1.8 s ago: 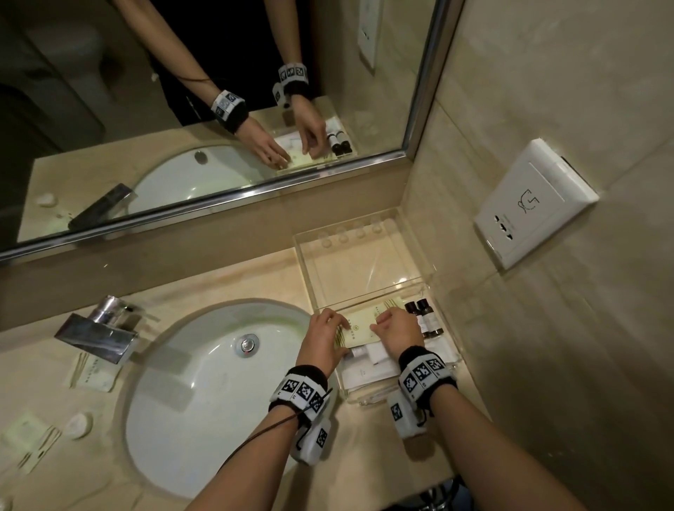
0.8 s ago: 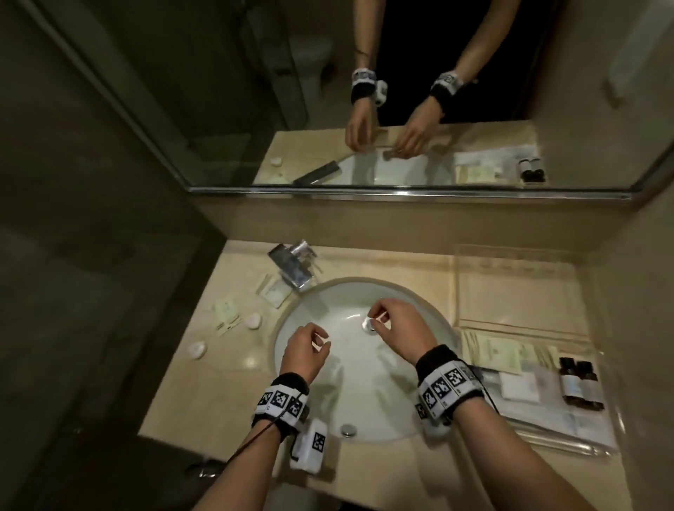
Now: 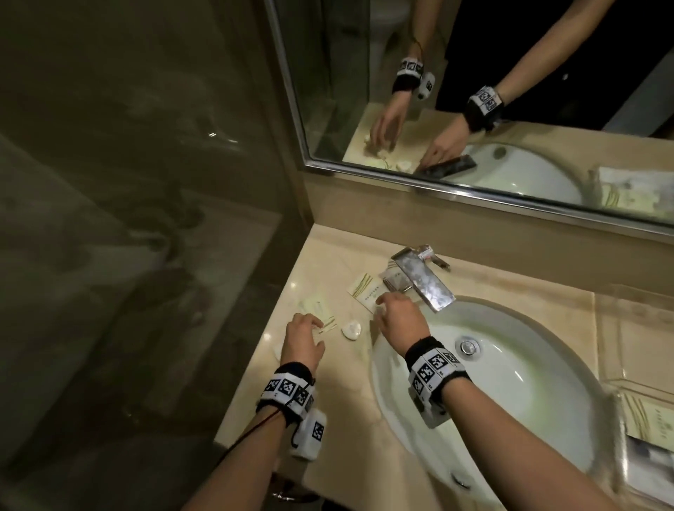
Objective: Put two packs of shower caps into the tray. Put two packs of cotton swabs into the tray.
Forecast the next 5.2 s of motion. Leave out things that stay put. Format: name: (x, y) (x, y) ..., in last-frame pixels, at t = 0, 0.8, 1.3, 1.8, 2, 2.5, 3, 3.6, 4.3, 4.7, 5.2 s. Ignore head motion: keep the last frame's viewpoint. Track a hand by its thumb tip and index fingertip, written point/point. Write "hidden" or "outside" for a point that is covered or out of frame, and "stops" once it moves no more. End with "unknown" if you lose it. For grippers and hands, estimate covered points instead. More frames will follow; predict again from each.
cream striped packet: (371, 292) (366, 295) (410, 312) (628, 431) outside outside outside outside hidden hidden hidden
pale yellow striped packet: (318, 314) (320, 301) (370, 316) (537, 398) (589, 426) (618, 456) (635, 457) outside outside (662, 482) (668, 490)
left hand: (319, 342)/(321, 329) (310, 310)/(316, 301) (364, 324)/(368, 318) (538, 408)/(546, 401) (593, 438)/(612, 438) outside/(646, 473) outside/(669, 478) outside outside outside/(671, 470) (662, 476)/(653, 454)
right hand: (381, 313)/(379, 305) (373, 309)/(378, 295) (417, 322)/(424, 322) (643, 446)/(647, 443) outside outside outside outside outside outside outside

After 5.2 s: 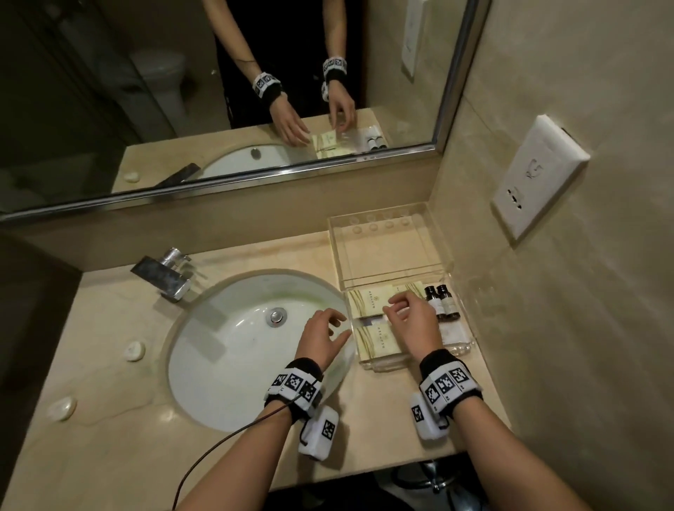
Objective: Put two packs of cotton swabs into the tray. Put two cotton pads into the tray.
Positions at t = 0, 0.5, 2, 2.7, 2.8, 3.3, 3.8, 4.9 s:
round white cotton pad: (134, 351) (134, 351) (238, 302) (418, 277) (419, 284) (416, 289) (416, 288) (401, 290)
round white cotton pad: (61, 409) (61, 409) (194, 328) (364, 284) (377, 285) (398, 289) (401, 290) hidden
left hand: (351, 331)/(346, 320) (166, 363)/(163, 361) (194, 337)/(195, 321) (372, 292)/(369, 276) (385, 293)/(380, 278) (407, 294)/(399, 282) (403, 299)/(397, 286) (374, 314)/(374, 291)
right hand: (386, 308)/(391, 304) (191, 337)/(189, 337) (232, 315)/(230, 295) (411, 289)/(415, 272) (415, 297)/(418, 280) (417, 298)/(421, 284) (419, 296)/(417, 279) (396, 298)/(398, 282)

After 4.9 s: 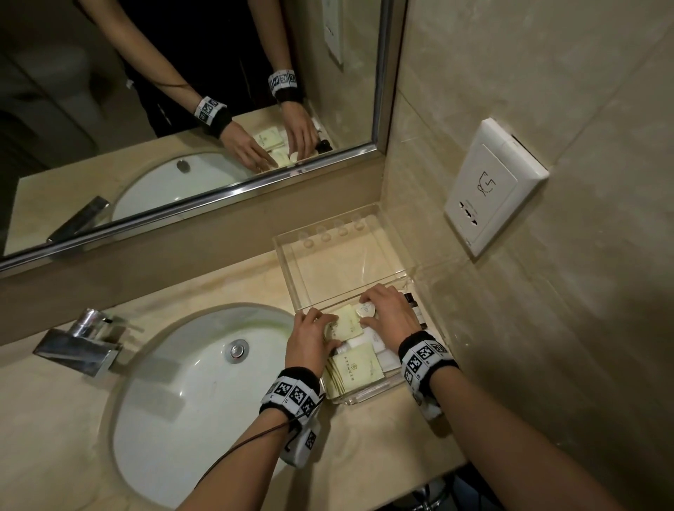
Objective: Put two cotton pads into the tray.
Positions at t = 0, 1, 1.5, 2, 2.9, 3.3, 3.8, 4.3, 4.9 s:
pale yellow striped packet: (354, 370) (354, 370) (361, 363) (358, 360) (353, 350) (353, 351) (360, 360) stops
round white cotton pad: (365, 309) (379, 302) stops
left hand: (339, 343)/(336, 317) (363, 322)/(359, 307) (366, 375)/(360, 346) (360, 387)/(354, 353) (352, 379)/(344, 348) (352, 380)/(348, 350) (362, 389)/(353, 354) (361, 386)/(354, 354) (352, 384)/(347, 351)
right hand: (361, 320)/(361, 302) (400, 326)/(404, 306) (392, 360)/(387, 347) (410, 359)/(406, 353) (379, 375)/(371, 366) (374, 383)/(365, 370) (416, 354)/(414, 337) (417, 351)/(412, 339) (372, 357)/(377, 350)

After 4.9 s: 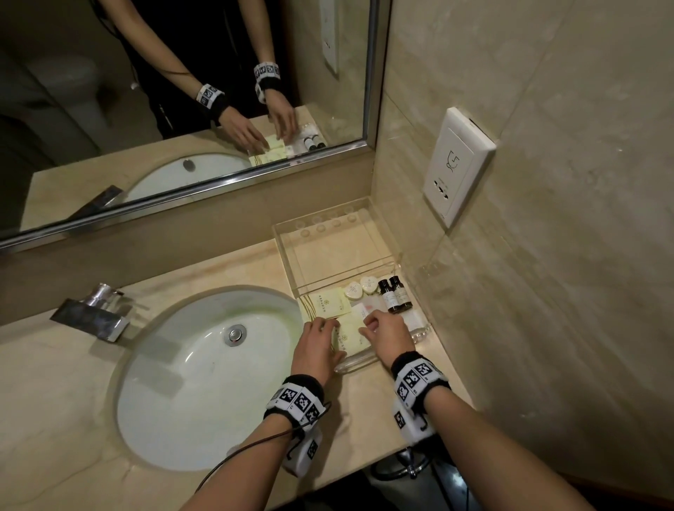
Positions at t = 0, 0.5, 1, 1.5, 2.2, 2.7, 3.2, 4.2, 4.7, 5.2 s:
left hand: (343, 352)/(339, 323) (348, 354)/(338, 321) (340, 346)/(332, 322) (337, 354)/(332, 323) (309, 323)/(318, 308) (318, 323)/(325, 305) (334, 316)/(333, 297) (376, 305)/(376, 288) (398, 307)/(394, 291) (396, 311)/(393, 291)
right hand: (362, 329)/(366, 324) (355, 331)/(363, 335) (355, 330)/(359, 316) (360, 332)/(362, 327) (344, 307)/(352, 306) (357, 296)/(365, 293) (368, 291)/(364, 273) (404, 311)/(399, 286) (411, 315)/(403, 290) (411, 315)/(403, 291)

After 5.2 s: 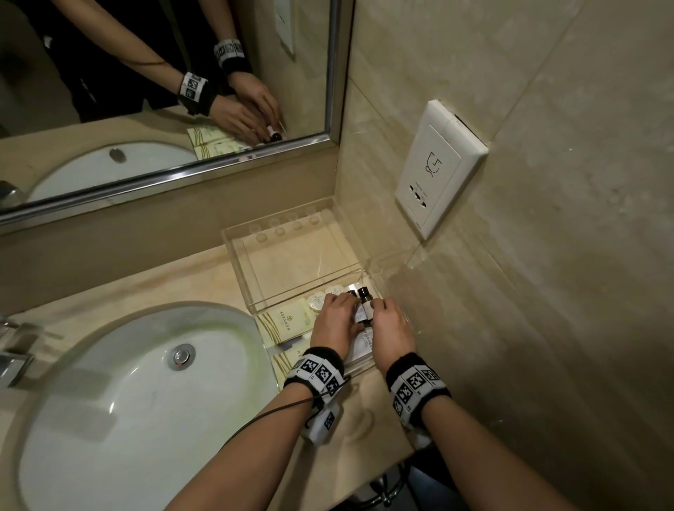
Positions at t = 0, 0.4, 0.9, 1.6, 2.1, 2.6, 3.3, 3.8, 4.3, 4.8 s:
clear acrylic tray: (325, 337) (325, 337) (325, 337) (325, 337) (325, 337) (325, 337) (325, 337) (325, 337) (325, 326) (322, 317)
left hand: (366, 325)/(362, 303) (366, 325)/(363, 304) (319, 370)/(307, 340) (309, 380)/(298, 340) (310, 379)/(303, 342) (295, 370)/(288, 347) (282, 391)/(277, 376) (284, 382)/(280, 366) (275, 370)/(270, 357) (273, 361)/(268, 349)
right hand: (382, 329)/(373, 303) (381, 332)/(368, 304) (328, 361)/(320, 331) (337, 349)/(329, 339) (337, 343)/(330, 342) (350, 343)/(354, 338) (366, 360)/(370, 356) (370, 354)/(377, 346) (361, 348)/(364, 342) (358, 338)/(363, 334)

